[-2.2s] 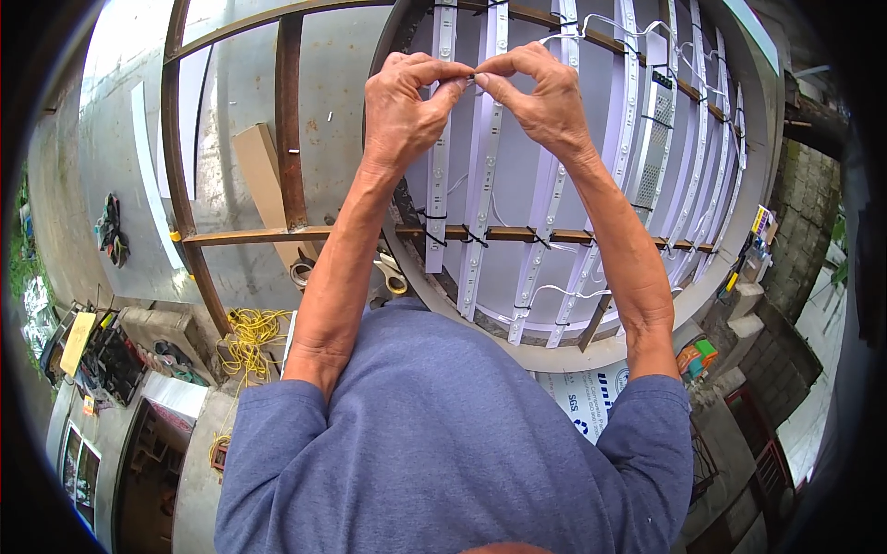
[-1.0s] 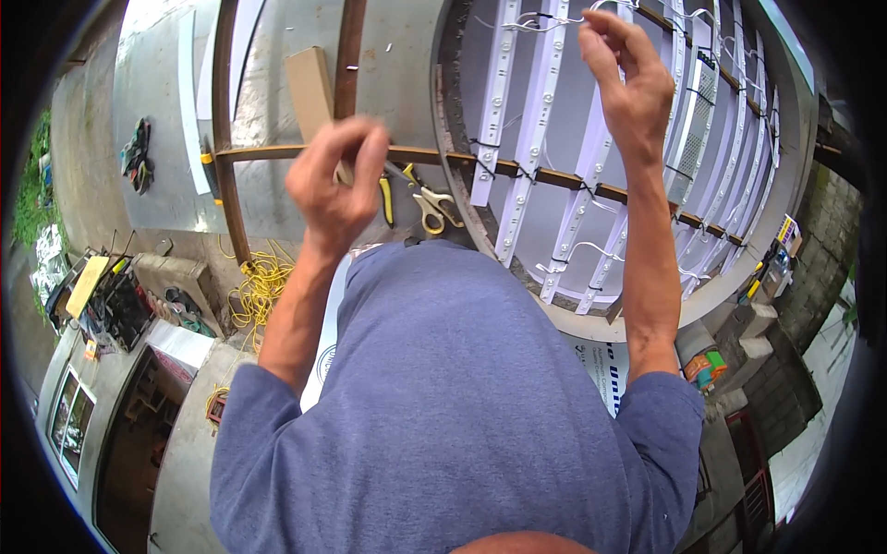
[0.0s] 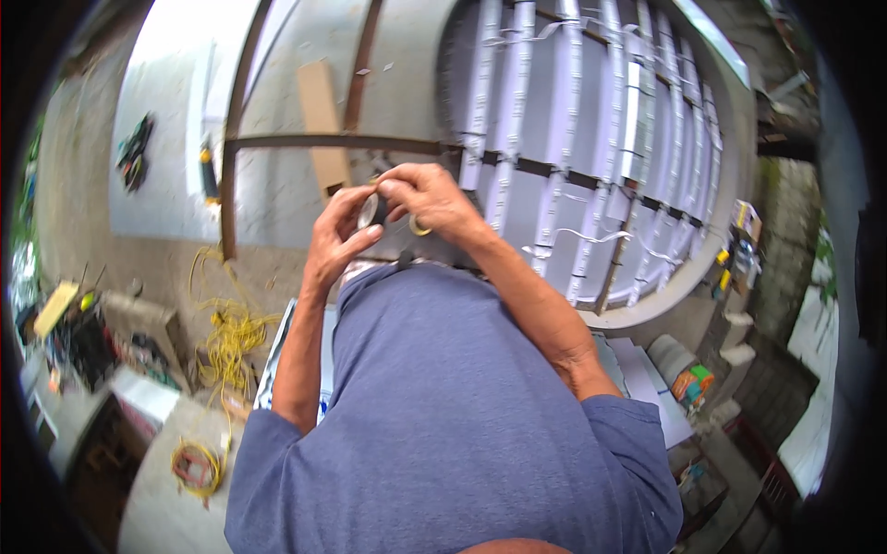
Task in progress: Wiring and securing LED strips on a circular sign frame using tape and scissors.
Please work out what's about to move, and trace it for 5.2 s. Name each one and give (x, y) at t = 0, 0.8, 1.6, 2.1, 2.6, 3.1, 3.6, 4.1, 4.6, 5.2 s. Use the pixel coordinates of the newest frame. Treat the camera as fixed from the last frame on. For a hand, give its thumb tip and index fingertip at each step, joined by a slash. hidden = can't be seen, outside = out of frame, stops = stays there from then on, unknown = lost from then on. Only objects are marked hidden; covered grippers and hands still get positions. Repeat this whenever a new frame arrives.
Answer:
roll of black electrical tape: (371, 211) (395, 198) (382, 253) (369, 269) (352, 260) (345, 252) (337, 256) (303, 225) (295, 224) (307, 238)
cream-handled scissors: (419, 223) (419, 223) (419, 223) (419, 223) (419, 223) (419, 223) (397, 180) (415, 200) (436, 228) (424, 229)
left hand: (380, 234)/(374, 192) (394, 214)/(396, 169) (399, 228)/(385, 236) (380, 254)/(375, 239) (365, 245)/(374, 190) (358, 241)/(379, 197) (350, 243)/(372, 203) (312, 212)/(323, 146) (307, 217)/(332, 115) (324, 239)/(370, 124)
right hand: (384, 186)/(380, 189) (404, 176)/(399, 165) (408, 185)/(408, 181) (383, 184)/(379, 176) (393, 168)/(386, 157) (389, 170)/(389, 159) (404, 194)/(408, 180) (424, 220)/(435, 210) (434, 264)/(436, 246) (427, 262)/(429, 244)

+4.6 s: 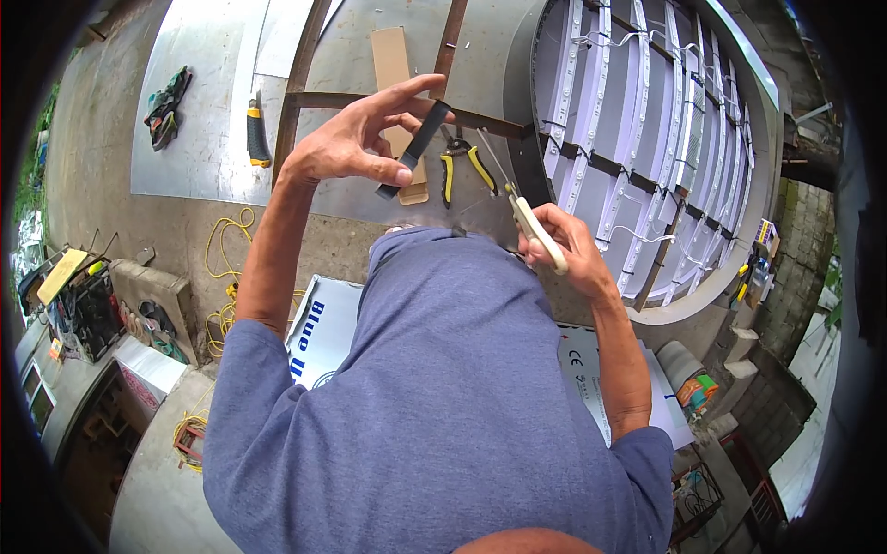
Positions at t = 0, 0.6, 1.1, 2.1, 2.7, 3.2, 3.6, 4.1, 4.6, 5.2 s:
roll of black electrical tape: (389, 187) (409, 204) (410, 202) (388, 161) (397, 157) (405, 155) stops
cream-handled scissors: (524, 211) (511, 209) (507, 207) (477, 182) (487, 174) stops
short piece of black tape: hidden hidden hidden hidden (446, 133) (539, 88) (597, 67) (587, 83) (608, 54) (611, 52)
left hand: (410, 180)/(435, 80) (434, 206)/(481, 96) (436, 202)/(479, 98) (411, 159)/(354, 99) (412, 157)/(407, 113) (581, 127)/(549, 70) (605, 43)/(574, 42) (591, 64)/(568, 51) (583, 37)/(588, 28) (581, 42)/(579, 38)
right hand: (525, 245)/(522, 228) (518, 243)/(515, 225) (513, 238)/(512, 222) (490, 204)/(501, 198) (491, 168)/(499, 140) (561, 120)/(568, 122) (585, 100)/(604, 80) (599, 92)/(603, 90) (614, 56)/(608, 55) (619, 57)/(612, 52)

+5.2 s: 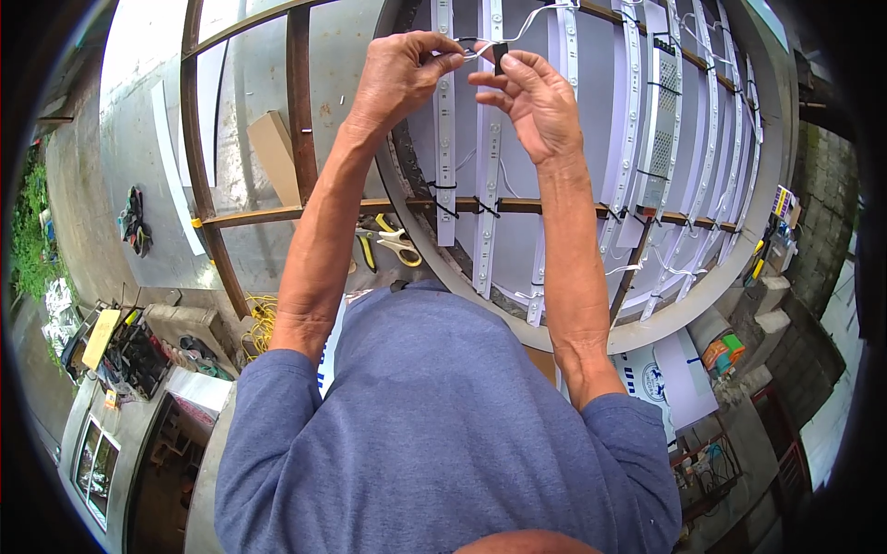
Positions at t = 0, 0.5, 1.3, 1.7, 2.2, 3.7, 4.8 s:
short piece of black tape: (500, 58) (480, 70) (476, 67) (476, 62) (479, 63) (490, 65) (476, 50)
left hand: (458, 56)/(458, 48) (455, 60)/(456, 54) (456, 62)/(453, 56) (470, 60)/(458, 51) (470, 63)/(466, 51) (477, 61)/(470, 54) (469, 63)/(475, 55)
right hand: (512, 62)/(505, 56) (485, 63)/(477, 64) (484, 60)/(475, 59) (483, 57)/(474, 56) (486, 60)/(477, 61) (500, 62)/(484, 71) (494, 54)/(480, 44)

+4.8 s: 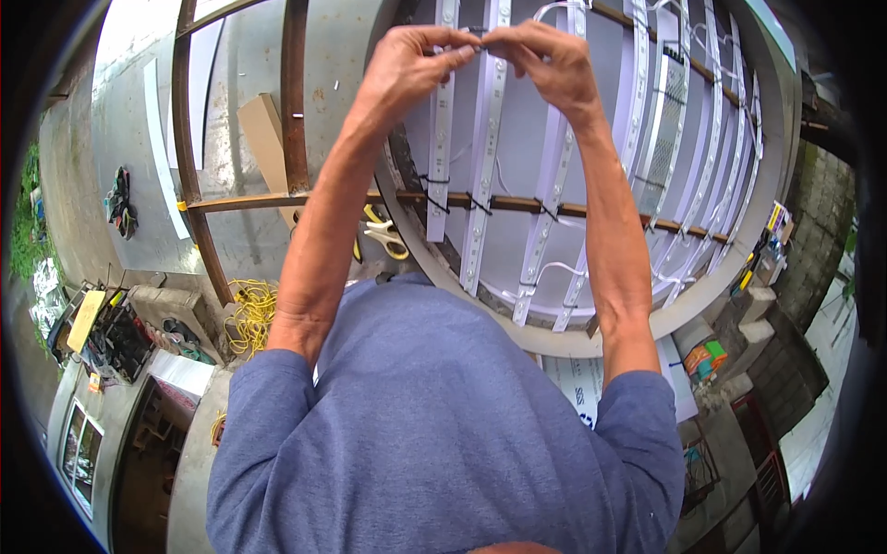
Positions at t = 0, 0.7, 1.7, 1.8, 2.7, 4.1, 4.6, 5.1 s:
left hand: (473, 56)/(479, 48) (436, 12)/(446, 1) (480, 45)/(479, 48) (479, 49)/(478, 53) (478, 59)/(478, 55) (473, 42)/(474, 42) (436, 47)/(437, 20) (405, 101)/(413, 78)
right hand: (500, 49)/(486, 38) (501, 50)/(489, 38) (499, 58)/(491, 47) (497, 59)/(490, 48) (497, 61)/(493, 51) (501, 58)/(497, 40) (513, 139)/(506, 123) (492, 98)/(454, 123)

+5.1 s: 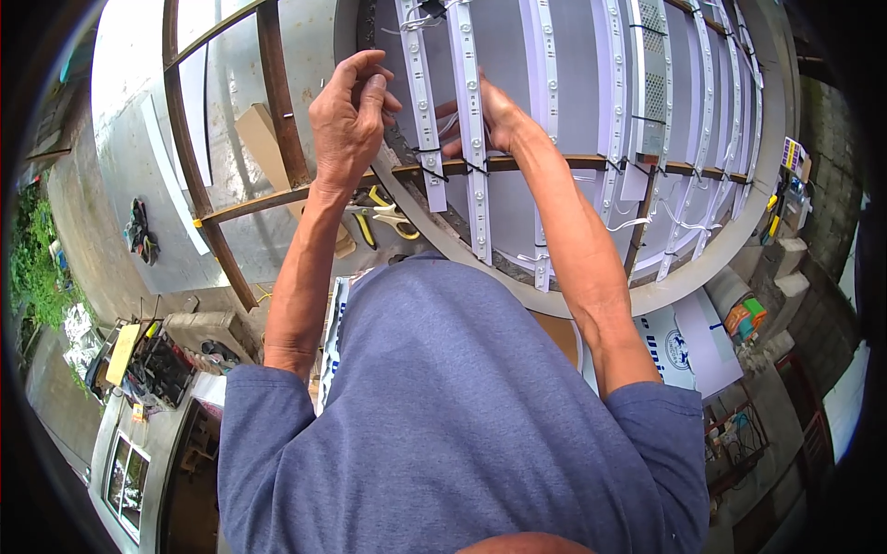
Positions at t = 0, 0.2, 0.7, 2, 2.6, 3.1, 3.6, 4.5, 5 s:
white connecting wire: (419, 21) (419, 21) (419, 21) (419, 21) (419, 21) (419, 21) (419, 21) (435, 9) (445, 2)
left hand: (378, 77)/(383, 56) (380, 72)/(383, 53) (370, 70)/(375, 52) (366, 65)/(368, 50) (396, 62)/(379, 54) (403, 53)/(406, 57) (410, 58)/(410, 60) (401, 72)/(395, 52) (399, 13)/(397, 1)
right hand: (473, 64)/(443, 96) (467, 76)/(440, 99) (472, 78)/(458, 91) (465, 93)/(460, 66) (465, 65)/(443, 82) (483, 66)/(456, 78) (486, 66)/(463, 76) (459, 61)/(447, 81) (498, 53)/(499, 49)

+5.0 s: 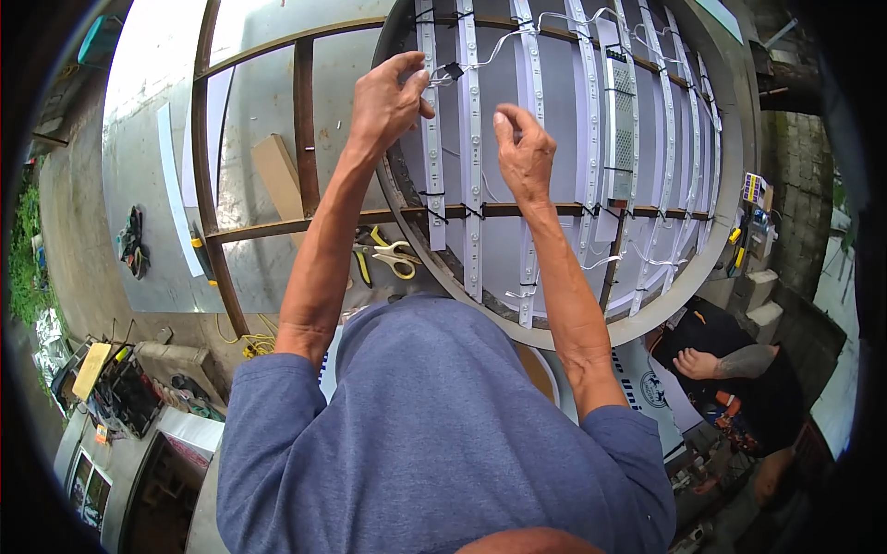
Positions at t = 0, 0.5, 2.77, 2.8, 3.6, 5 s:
left hand: (426, 72)/(423, 61) (446, 75)/(443, 74) (455, 84)/(448, 87) stops
right hand: (499, 115)/(499, 112) (468, 76)/(463, 83) (460, 93)/(459, 99) (461, 93)/(460, 98) (476, 92)/(464, 89) (468, 84)/(465, 86)

